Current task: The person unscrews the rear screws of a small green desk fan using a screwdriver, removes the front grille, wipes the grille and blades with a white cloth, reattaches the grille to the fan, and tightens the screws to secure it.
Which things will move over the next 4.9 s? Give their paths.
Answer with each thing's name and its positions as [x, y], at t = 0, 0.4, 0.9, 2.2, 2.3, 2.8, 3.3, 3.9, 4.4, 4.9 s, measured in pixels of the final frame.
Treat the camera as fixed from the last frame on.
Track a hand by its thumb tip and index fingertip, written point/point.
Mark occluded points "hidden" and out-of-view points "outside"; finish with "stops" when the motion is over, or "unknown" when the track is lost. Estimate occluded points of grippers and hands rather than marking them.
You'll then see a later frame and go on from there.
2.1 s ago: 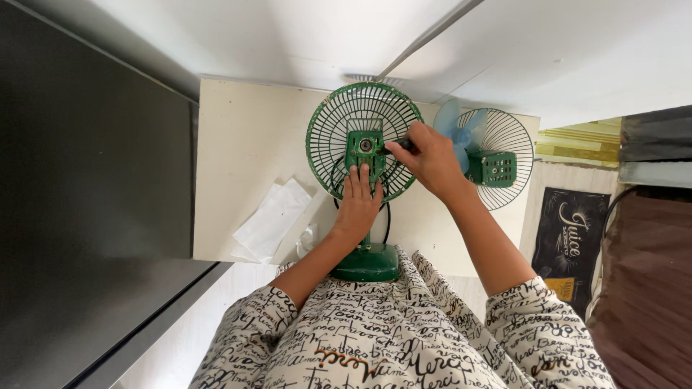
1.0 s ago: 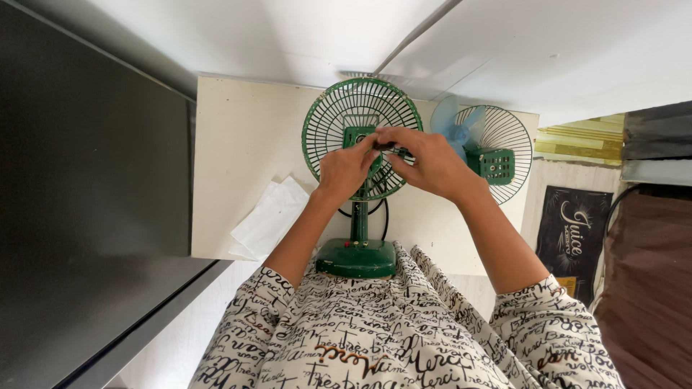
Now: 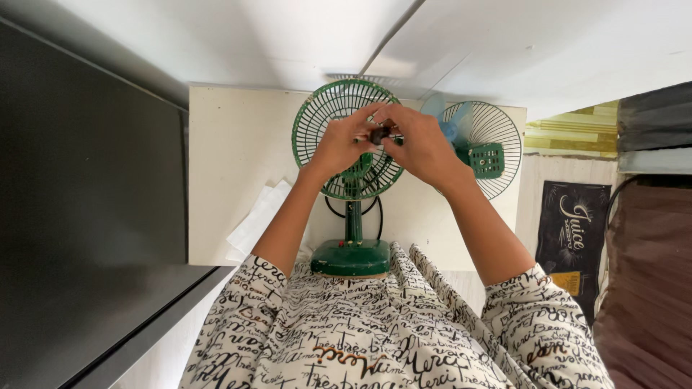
green desk fan: [353, 175] [353, 175] [353, 174] [354, 175] [354, 175] [364, 176] [358, 177] [353, 176] [356, 179] [351, 191]
black-handled screwdriver: [378, 134] [374, 135] [386, 130] [380, 180] [381, 180] [396, 178] [440, 237] [431, 235] [378, 223] [374, 235]
small metal screw: [367, 148] [367, 148] [367, 148] hidden hidden hidden [419, 218] [414, 210] stops
left hand: [375, 147]/[382, 101] [370, 144]/[378, 123] [343, 141]/[344, 130] [334, 155]/[330, 152] [349, 192]/[346, 186] [385, 217]/[386, 217] [379, 242]/[381, 232] [350, 169]/[342, 137] [304, 156]/[299, 135] [324, 156]/[340, 149]
right hand: [385, 140]/[382, 119] [376, 137]/[370, 123] [387, 129]/[391, 115] [360, 148]/[368, 142] [360, 150]/[368, 144] [371, 151]/[380, 144] [418, 219]/[423, 215] [417, 203]/[410, 197] [369, 203]/[356, 171] [371, 224]/[347, 197]

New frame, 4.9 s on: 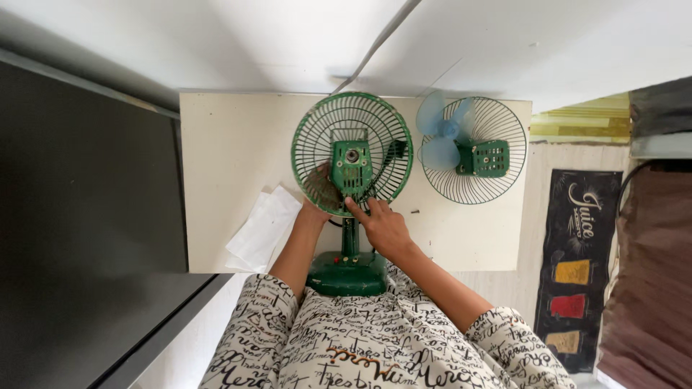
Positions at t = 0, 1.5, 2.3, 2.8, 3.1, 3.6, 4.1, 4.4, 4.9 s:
black-handled screwdriver: [376, 234] [376, 231] [447, 228] [411, 206] [404, 194] [410, 200] [408, 201] [419, 204] [428, 199]
small metal screw: [415, 212] [415, 212] [424, 197] [365, 182] [360, 180] [357, 182] [353, 187] [348, 192] [348, 192]
left hand: [323, 156]/[339, 148] [312, 168]/[334, 160] [312, 170]/[333, 160] [321, 166]/[340, 160] [325, 165]/[342, 161] [325, 165]/[342, 162] [325, 165]/[345, 161] [325, 166]/[347, 159] [318, 169]/[337, 159]
right hand: [373, 223]/[347, 198] [370, 233]/[351, 212] [426, 199]/[428, 193] [372, 180]/[374, 172] [371, 176]/[372, 168] [373, 172]/[373, 162] [370, 171]/[380, 167] [378, 178]/[384, 172] [391, 213]/[386, 202]

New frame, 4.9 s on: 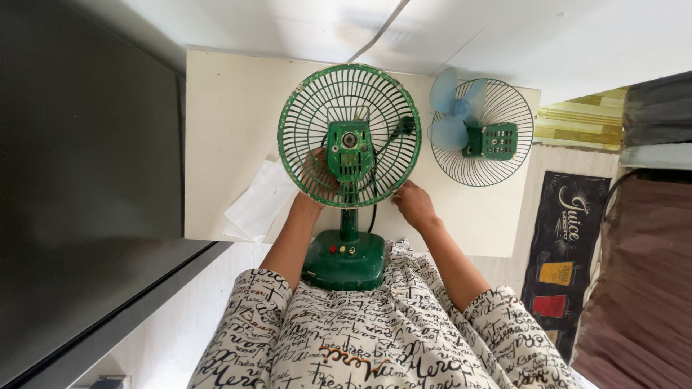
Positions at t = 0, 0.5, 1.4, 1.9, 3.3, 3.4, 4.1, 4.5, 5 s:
green desk fan: [349, 178] [359, 179] [365, 178] [366, 177] [360, 163] [359, 162] [354, 166] [357, 170] [360, 165]
black-handled screwdriver: [434, 179] [446, 173] hidden hidden [410, 137] [408, 137] [414, 136] [421, 158] [407, 157]
small metal screw: [363, 148] [363, 148] [363, 148] [363, 148] [363, 148] [363, 148] [363, 148] [363, 148] [378, 135]
small metal screw: [394, 196] [419, 143] hidden hidden [350, 131] [350, 131] [346, 135] [344, 138] hidden
left hand: [321, 146]/[341, 138] [332, 143]/[352, 138] [342, 141]/[356, 135] [339, 140]/[356, 137] [335, 126]/[354, 122] [333, 125]/[355, 121] [345, 140]/[337, 123] [347, 134]/[341, 134] [352, 129]/[343, 130]
right hand: [390, 197]/[386, 186] [427, 148]/[428, 134] [362, 154]/[360, 150] [359, 149]/[364, 144] [407, 135]/[418, 128] [407, 136]/[418, 128] [410, 133]/[417, 123] [394, 117]/[401, 108] [368, 131]/[381, 127]

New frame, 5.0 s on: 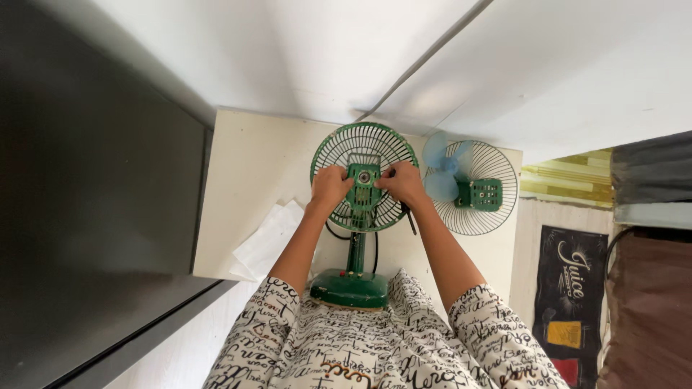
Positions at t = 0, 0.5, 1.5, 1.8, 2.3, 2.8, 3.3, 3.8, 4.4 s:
black-handled screwdriver: [404, 205] [408, 162] [391, 171] [386, 173] [384, 163] stops
left hand: [354, 179]/[346, 179] [366, 195]/[358, 165] [371, 198]/[358, 154] [357, 179]/[363, 151] [383, 175]/[385, 155] [376, 177]/[393, 146] [386, 177]/[392, 136] [386, 183]/[388, 127] [380, 180]/[381, 130]
right hand: [369, 181]/[381, 178] [408, 159]/[413, 149] [389, 171]/[388, 160] [393, 182]/[379, 159] [373, 168]/[398, 157] [371, 164]/[387, 157] [377, 165]/[385, 155] [373, 171]/[385, 159] [372, 169]/[390, 163]

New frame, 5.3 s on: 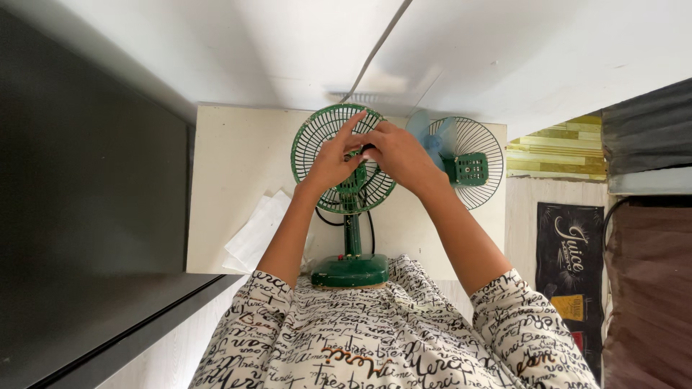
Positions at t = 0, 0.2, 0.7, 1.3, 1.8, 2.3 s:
black-handled screwdriver: [368, 149] [365, 147] [351, 159] [363, 164] stops
left hand: [365, 159]/[363, 112] [346, 172]/[340, 135] [358, 189]/[349, 143] [353, 191]/[342, 145] stops
right hand: [365, 157]/[361, 145] [354, 154]/[369, 144] [352, 164]/[349, 153] [366, 170]/[356, 158] [362, 173]/[359, 156] [362, 164]/[361, 145]

